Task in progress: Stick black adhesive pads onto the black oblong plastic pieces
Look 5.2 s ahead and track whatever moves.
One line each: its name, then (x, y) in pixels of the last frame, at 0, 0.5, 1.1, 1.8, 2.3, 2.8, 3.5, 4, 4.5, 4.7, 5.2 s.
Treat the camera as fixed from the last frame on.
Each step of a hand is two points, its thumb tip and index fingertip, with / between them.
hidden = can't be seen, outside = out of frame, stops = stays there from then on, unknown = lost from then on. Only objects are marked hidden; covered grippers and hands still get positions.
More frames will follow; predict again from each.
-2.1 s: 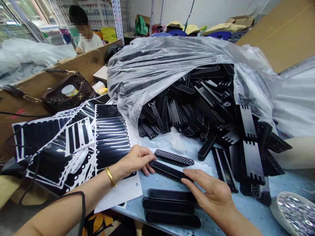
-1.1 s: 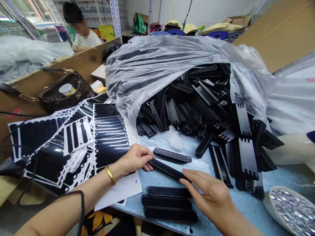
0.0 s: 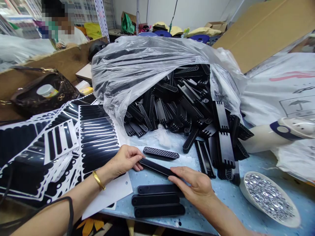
left hand: (146, 158)/(145, 159) (147, 158)/(146, 159) (148, 159)/(145, 160) (146, 159)/(145, 160) (143, 157)/(145, 160) (153, 163)/(147, 163) (139, 155)/(138, 156) (143, 160)/(142, 165) (72, 200)/(82, 190) (78, 206)/(95, 191) (77, 199)/(86, 205)
right hand: (171, 174)/(168, 171) (172, 175)/(167, 170) (182, 170)/(175, 163) (165, 165)/(171, 173) (164, 160)/(170, 169) (166, 160)/(165, 169) (162, 158)/(163, 169) (178, 167)/(177, 167) (102, 229)/(87, 230) (106, 204)/(99, 200) (96, 201)/(92, 213)

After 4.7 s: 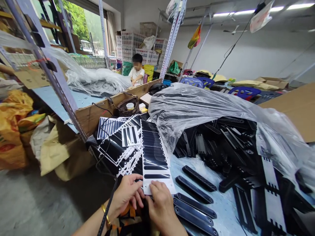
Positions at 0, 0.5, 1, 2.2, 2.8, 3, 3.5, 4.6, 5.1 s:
black oblong plastic piece: (194, 189) (194, 189) (194, 189) (194, 189) (194, 189) (194, 189) (203, 209) (195, 205) (195, 205)
black oblong plastic piece: (199, 178) (199, 178) (199, 178) (199, 178) (199, 178) (199, 178) (199, 178) (200, 190) (199, 189)
black adhesive pad: (157, 176) (152, 177) (147, 177) (251, 228) (245, 195) (245, 186) (235, 190) (210, 174) (209, 173)
left hand: (147, 181)/(145, 181) (145, 177)/(143, 186) (146, 180)/(143, 186) (195, 191)/(183, 194) (208, 181)/(197, 184) (197, 172)/(191, 172) (196, 197)/(196, 199) (184, 180)/(186, 178) (184, 180)/(186, 179)
right hand: (151, 196)/(147, 189) (148, 188)/(143, 195) (144, 183)/(144, 181) unknown

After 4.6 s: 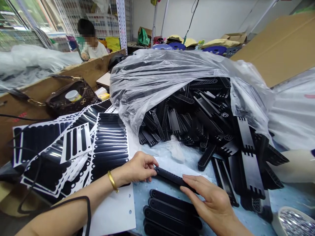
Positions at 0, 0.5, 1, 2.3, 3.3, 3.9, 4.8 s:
left hand: (156, 174)/(159, 169) (156, 174)/(159, 170) (156, 174)/(158, 170) (161, 167)/(159, 167) (166, 172)/(162, 176) (165, 165)/(161, 169) (160, 167)/(156, 170)

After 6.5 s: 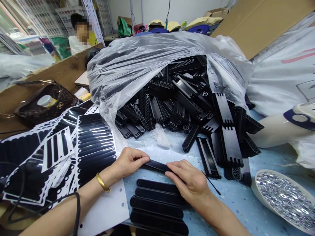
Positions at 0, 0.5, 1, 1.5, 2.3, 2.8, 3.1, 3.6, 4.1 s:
left hand: (148, 158)/(151, 163) (149, 159)/(151, 164) (149, 159)/(151, 164) (149, 159)/(150, 166) (148, 159)/(150, 165) (148, 159)/(150, 164) (148, 159)/(150, 164) (155, 166)/(155, 162) (171, 177)/(172, 173)
right hand: (169, 170)/(163, 166) (170, 170)/(164, 165) (170, 170)/(163, 166) (173, 166)/(167, 164) (171, 165)/(179, 176) (173, 161)/(176, 166) (163, 161)/(171, 172) (216, 186)/(215, 193) (219, 190)/(214, 191)

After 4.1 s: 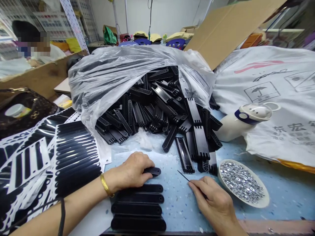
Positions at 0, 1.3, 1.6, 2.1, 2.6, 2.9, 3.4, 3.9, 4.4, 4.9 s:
black oblong plastic piece: (143, 189) (143, 189) (143, 189) (143, 189) (143, 189) (143, 189) (143, 189) (143, 189) (138, 176) (142, 188)
black oblong plastic piece: (144, 172) (143, 171) (143, 173) (142, 172) (142, 172) (140, 170) (145, 174) (140, 174) (145, 170) (151, 182)
bunch of padded black oblong pieces: (138, 210) (138, 210) (138, 210) (138, 210) (138, 210) (138, 210) (138, 210) (138, 210) (132, 201) (132, 192)
thin black pick tool: (187, 180) (180, 177) (185, 180) (186, 182) (183, 186) (183, 182) hidden hidden hidden hidden
left hand: (152, 176)/(153, 173) (150, 167)/(144, 169) (150, 167)/(142, 170) (145, 174)/(146, 172) (139, 174)/(139, 175) (146, 168)/(145, 163) (137, 165)/(131, 168) outside (115, 208)/(126, 202) (127, 183)/(124, 190)
right hand: (191, 182)/(189, 184) (175, 178)/(176, 183) (187, 182)/(189, 184) (190, 183)/(188, 188) (184, 187)/(179, 185) (189, 184)/(186, 182) (153, 169)/(151, 174) (132, 169)/(137, 171) (135, 176)/(144, 171) (148, 166)/(161, 182)

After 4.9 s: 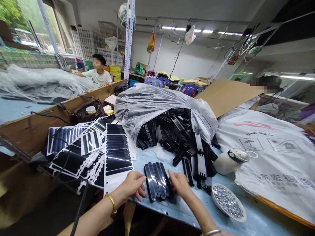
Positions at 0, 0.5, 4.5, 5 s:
black oblong plastic piece: (161, 180) (159, 171) hidden hidden
black oblong plastic piece: (166, 179) (163, 171) hidden hidden
bunch of padded black oblong pieces: (153, 182) (151, 172) hidden hidden
thin black pick tool: hidden (187, 194) (187, 194) (209, 207)
left hand: (152, 174)/(146, 180) (153, 172)/(148, 168) unknown
right hand: (165, 168)/(172, 183) (157, 170)/(160, 168) unknown

